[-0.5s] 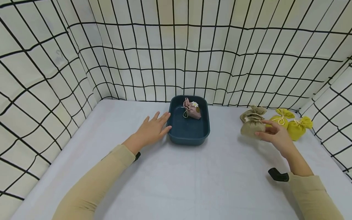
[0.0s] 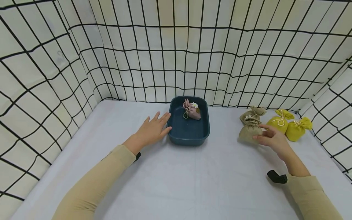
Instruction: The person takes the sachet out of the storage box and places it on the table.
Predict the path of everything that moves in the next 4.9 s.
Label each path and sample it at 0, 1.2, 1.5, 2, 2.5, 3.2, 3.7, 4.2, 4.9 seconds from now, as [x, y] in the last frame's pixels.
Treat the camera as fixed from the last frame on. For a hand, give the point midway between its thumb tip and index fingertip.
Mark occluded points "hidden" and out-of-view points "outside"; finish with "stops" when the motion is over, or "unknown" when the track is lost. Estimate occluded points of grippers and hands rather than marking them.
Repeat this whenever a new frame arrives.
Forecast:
right hand: [247, 131] [248, 131] [249, 130] [249, 131] [253, 129] [253, 123] [242, 118] [227, 111] [210, 97]

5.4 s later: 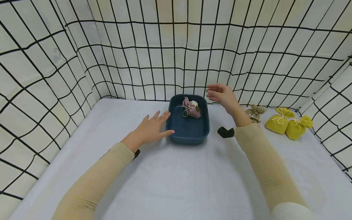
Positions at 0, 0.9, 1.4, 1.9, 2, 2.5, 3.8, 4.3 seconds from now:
pink sachet with white flower: [192, 108] [192, 108] [192, 108] [190, 108] [190, 108] [187, 108] [185, 110] [185, 105]
right hand: [201, 89] [186, 97] [184, 102] [183, 105] [183, 106] [183, 107] [182, 109] [181, 105]

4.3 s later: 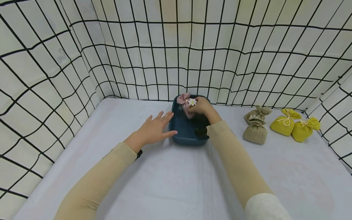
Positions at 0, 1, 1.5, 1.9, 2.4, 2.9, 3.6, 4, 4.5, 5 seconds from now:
pink sachet with white flower: [188, 105] [195, 96] [199, 98] [202, 101] [205, 108] [217, 111] [244, 111] [257, 113] [275, 116] [278, 118]
right hand: [185, 105] [192, 96] [195, 98] [197, 102] [200, 108] [212, 110] [237, 111] [251, 112] [264, 115] [268, 117]

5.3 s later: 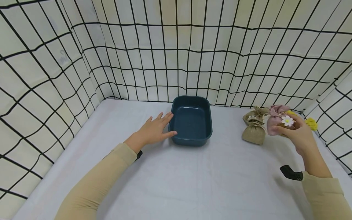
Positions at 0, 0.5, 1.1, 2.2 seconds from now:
pink sachet with white flower: [278, 120] [281, 126] [284, 135] hidden
right hand: [271, 119] [275, 127] [279, 135] unknown

